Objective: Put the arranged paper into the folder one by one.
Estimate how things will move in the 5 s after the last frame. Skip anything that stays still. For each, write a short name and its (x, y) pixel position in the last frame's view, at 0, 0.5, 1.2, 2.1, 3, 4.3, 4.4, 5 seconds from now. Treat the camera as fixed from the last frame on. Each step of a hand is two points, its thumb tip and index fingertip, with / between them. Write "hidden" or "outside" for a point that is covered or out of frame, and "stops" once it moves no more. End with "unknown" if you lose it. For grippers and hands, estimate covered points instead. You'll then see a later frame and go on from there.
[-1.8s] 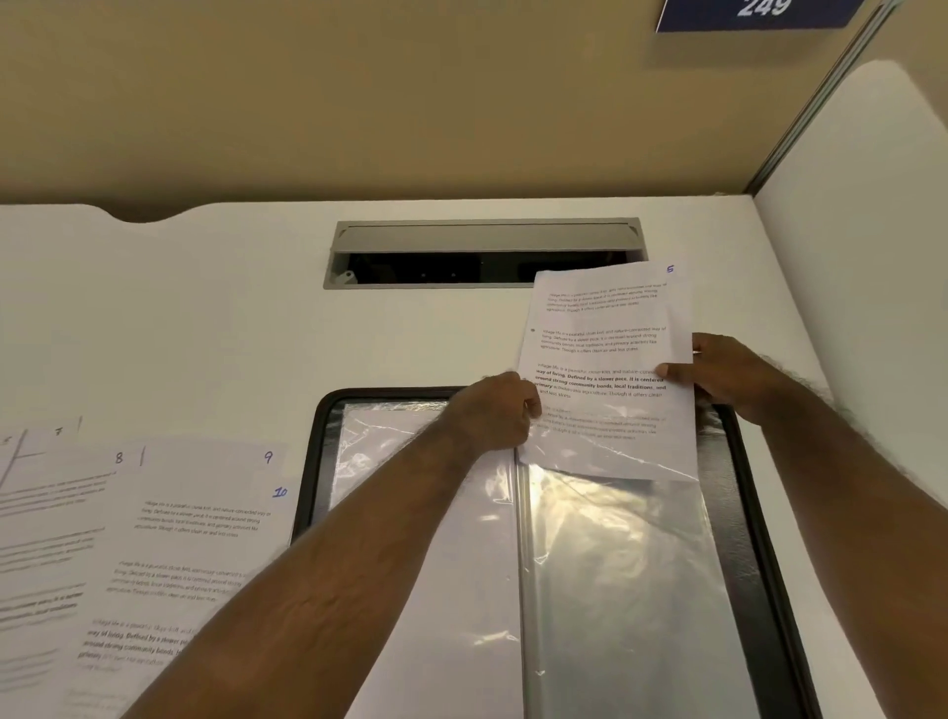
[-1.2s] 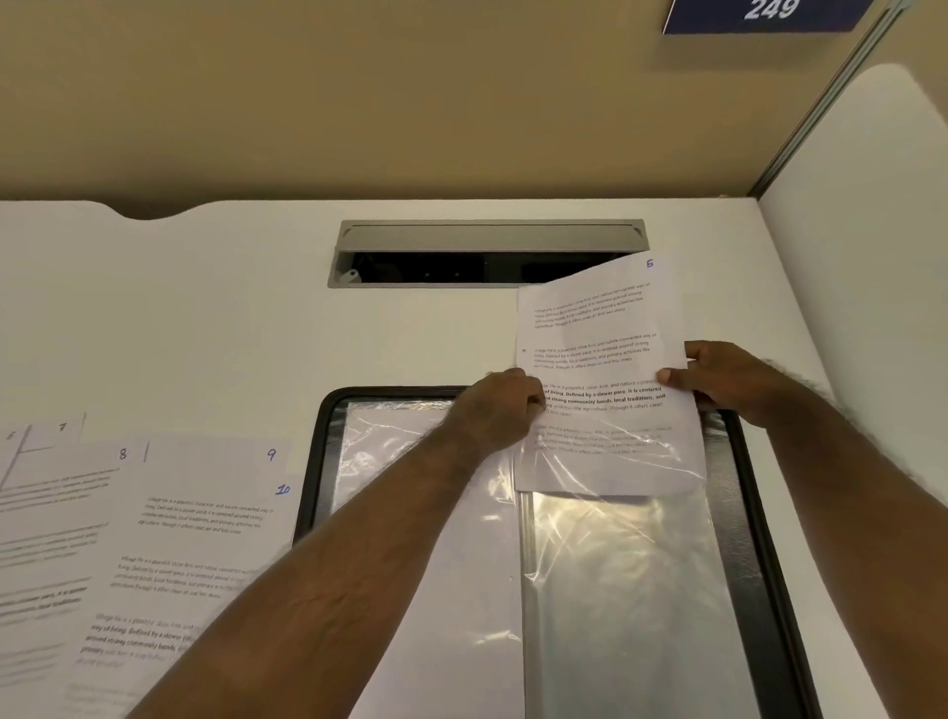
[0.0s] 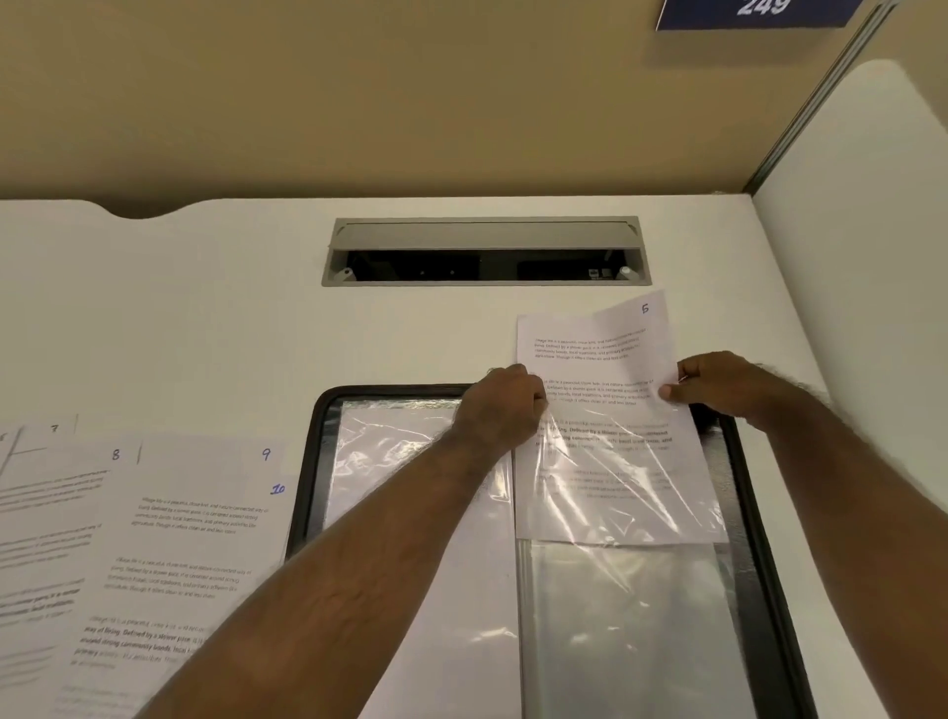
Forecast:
printed sheet numbered 5: (610, 427) (605, 431) (614, 485) (621, 564) (487, 582) (400, 570) (402, 570) (413, 575)
clear plastic folder sleeve: (625, 560) (622, 562) (623, 559) (622, 555) (487, 590) (399, 575) (401, 575) (413, 577)
left hand: (538, 391)/(538, 399) (541, 401)/(542, 409) (539, 395)/(542, 404) (537, 397)/(542, 397) (407, 534)/(462, 538) (352, 690)/(342, 569) (350, 698)/(344, 571) outside/(344, 576)
right hand: (658, 396)/(660, 395) (656, 363)/(660, 358) (652, 378)/(652, 370) (650, 394)/(649, 388) (535, 653)/(462, 614) (350, 704)/(396, 606) (347, 710)/(395, 607) (359, 718)/(397, 624)

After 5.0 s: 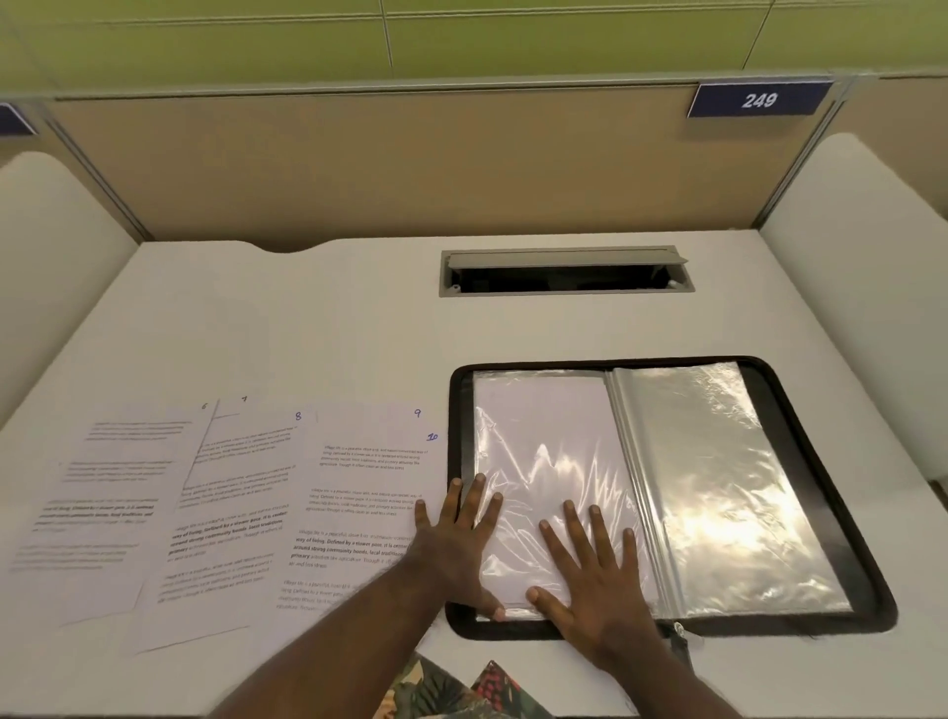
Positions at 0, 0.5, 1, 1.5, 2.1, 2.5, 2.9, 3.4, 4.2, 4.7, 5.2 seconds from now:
printed sheet numbered 6: (104, 501) (104, 501) (104, 501) (140, 507) (93, 475) (175, 412) (416, 429) (642, 386) (799, 319) (807, 302) (764, 255)
clear plastic folder sleeve: (723, 486) (723, 486) (723, 486) (723, 486) (723, 486) (723, 486) (723, 486) (723, 486) (703, 497) (704, 493) (704, 487)
left hand: (501, 612)/(501, 492) (472, 558)/(444, 484) (232, 488)/(199, 452) (73, 541)/(7, 544) outside (60, 449)/(64, 447) (371, 449)/(374, 436) (550, 425)/(568, 425) (634, 372)/(628, 361) (641, 367)/(639, 366) (640, 371)/(646, 367)
right hand: (532, 590)/(546, 527) (494, 545)/(514, 483) (259, 532)/(296, 470) (134, 584)/(154, 526) (147, 552)/(163, 506) (271, 423)/(295, 409) (482, 416)/(475, 408) (702, 385)/(688, 369) (817, 352)/(821, 329) (829, 336)/(839, 316) (783, 289)/(789, 267)

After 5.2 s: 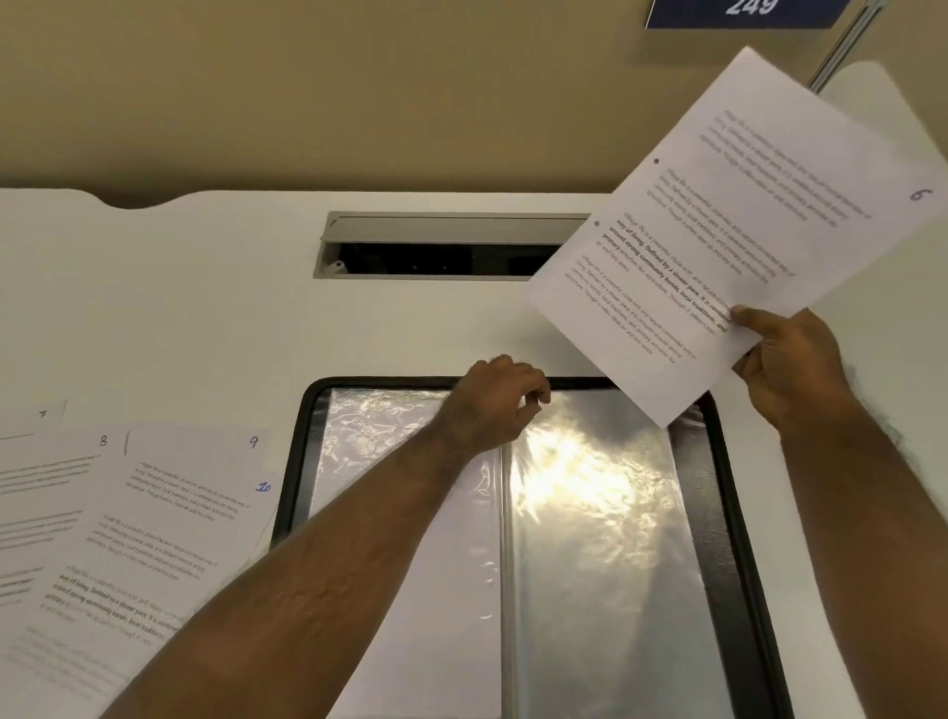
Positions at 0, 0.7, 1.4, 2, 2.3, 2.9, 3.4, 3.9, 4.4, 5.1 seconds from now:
printed sheet numbered 6: (726, 245) (601, 248) (593, 276) (615, 306) (614, 316) (623, 310) (628, 309) (600, 341) (588, 390) (590, 448)
left hand: (534, 404)/(543, 399) (545, 408)/(551, 405) (553, 402)/(569, 395) (502, 392)/(513, 400) (506, 381)/(514, 385) (504, 382)/(512, 386) (501, 382)/(510, 387) (500, 388)/(509, 396) (507, 385)/(515, 393) (520, 389)/(516, 394)
right hand: (730, 309)/(746, 276) (625, 304)/(635, 285) (629, 314)/(632, 293) (660, 336)/(659, 314) (646, 333)/(648, 313) (657, 332)/(657, 317) (676, 346)/(657, 317) (636, 350)/(637, 330) (628, 399)/(619, 379) (628, 362)/(630, 355)

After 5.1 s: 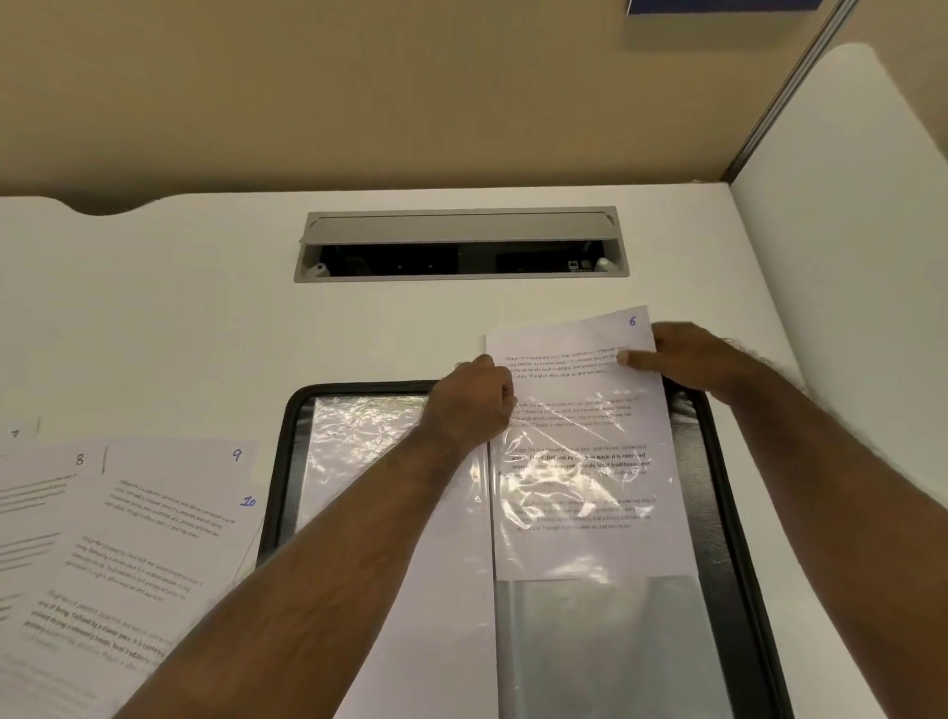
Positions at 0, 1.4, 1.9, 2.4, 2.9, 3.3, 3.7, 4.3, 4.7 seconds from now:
printed sheet numbered 6: (582, 449) (599, 553) (608, 579) (396, 598) (368, 577) (377, 574) (385, 565) stops
clear plastic folder sleeve: (595, 549) (600, 557) (612, 587) (396, 607) (367, 586) (376, 583) (386, 570) stops
left hand: (509, 391)/(505, 397) (505, 397)/(502, 383) (521, 561)/(521, 547) (318, 522)/(383, 510) (306, 603)/(296, 537) (323, 667)/(328, 586) (343, 677)/(327, 583) (333, 685)/(332, 609) (29, 629)/(48, 540)
right hand: (619, 360)/(620, 352) (642, 422)/(642, 399) (684, 589)/(614, 564) (431, 687)/(397, 595) outside/(335, 653) outside/(340, 655) (368, 679)/(400, 600) (366, 679)/(406, 596) (110, 640)/(176, 536)

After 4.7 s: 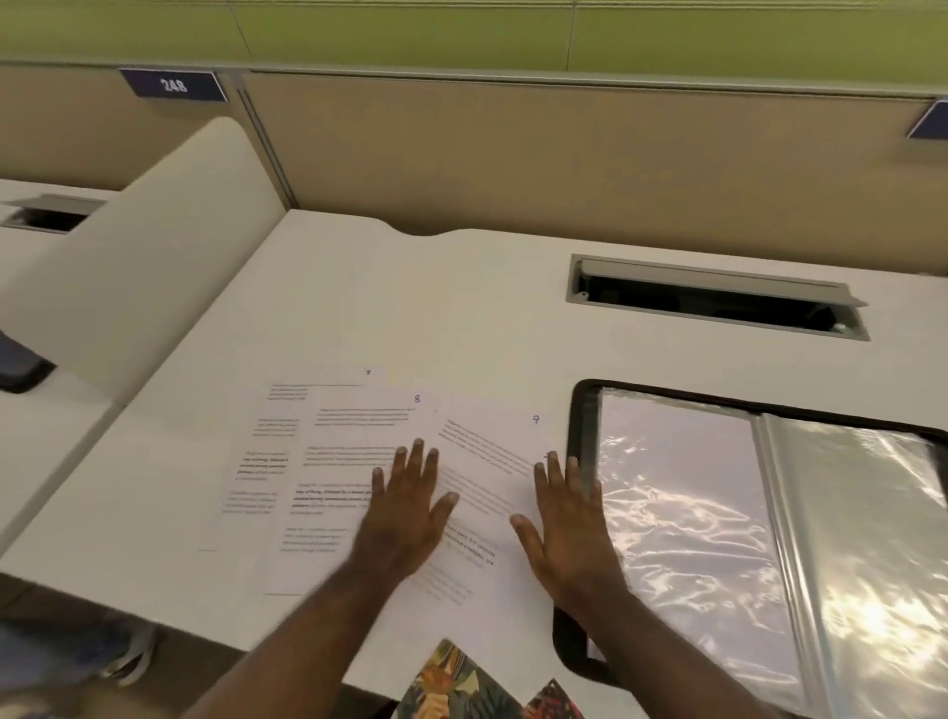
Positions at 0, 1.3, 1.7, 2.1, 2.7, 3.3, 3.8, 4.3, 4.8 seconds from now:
printed sheet numbered 7: (264, 463) (260, 437) (184, 332) (456, 344) (748, 453) outside outside outside outside
left hand: (457, 493)/(430, 444) (201, 475)/(188, 476) (125, 380)/(111, 371) (414, 395)/(407, 367) (708, 478)/(701, 467) (785, 428)/(788, 414) (781, 421)/(776, 411) (791, 415)/(796, 418) (803, 424)/(807, 426)
right hand: (520, 513)/(544, 456) (232, 573)/(244, 517) (314, 477)/(321, 443) (528, 405)/(521, 402) (840, 466)/(821, 450) outside outside outside outside

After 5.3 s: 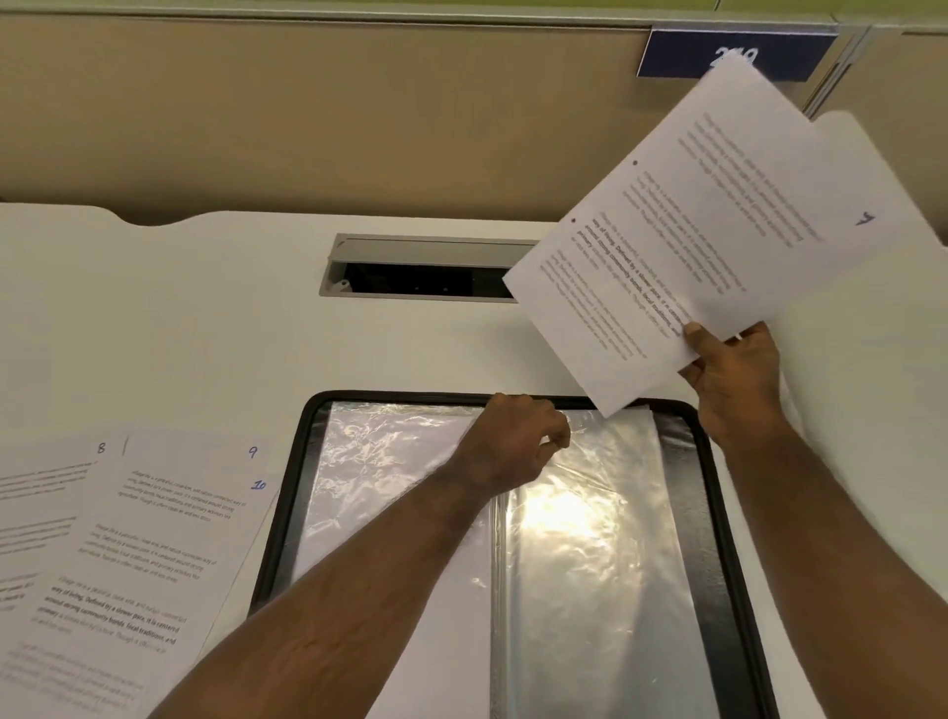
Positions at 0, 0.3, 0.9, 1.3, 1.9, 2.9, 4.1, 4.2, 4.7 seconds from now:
printed sheet numbered 7: (699, 237) (592, 258) (616, 315) (615, 331) (607, 345) (602, 355) (583, 451) (586, 461) (591, 495)
left hand: (559, 443)/(564, 443) (557, 440)/(566, 443) (518, 409)/(521, 410) (515, 413)/(519, 414) (508, 408)/(512, 411) (508, 398)/(507, 400) (525, 399)/(512, 404) stops
right hand: (683, 326)/(710, 298) (617, 327)/(630, 301) (651, 361)/(653, 335) (653, 371)/(651, 347) (652, 363)/(652, 341) (643, 383)/(639, 363) (631, 407)/(629, 398) (639, 419)/(633, 410) (631, 403)/(629, 396)

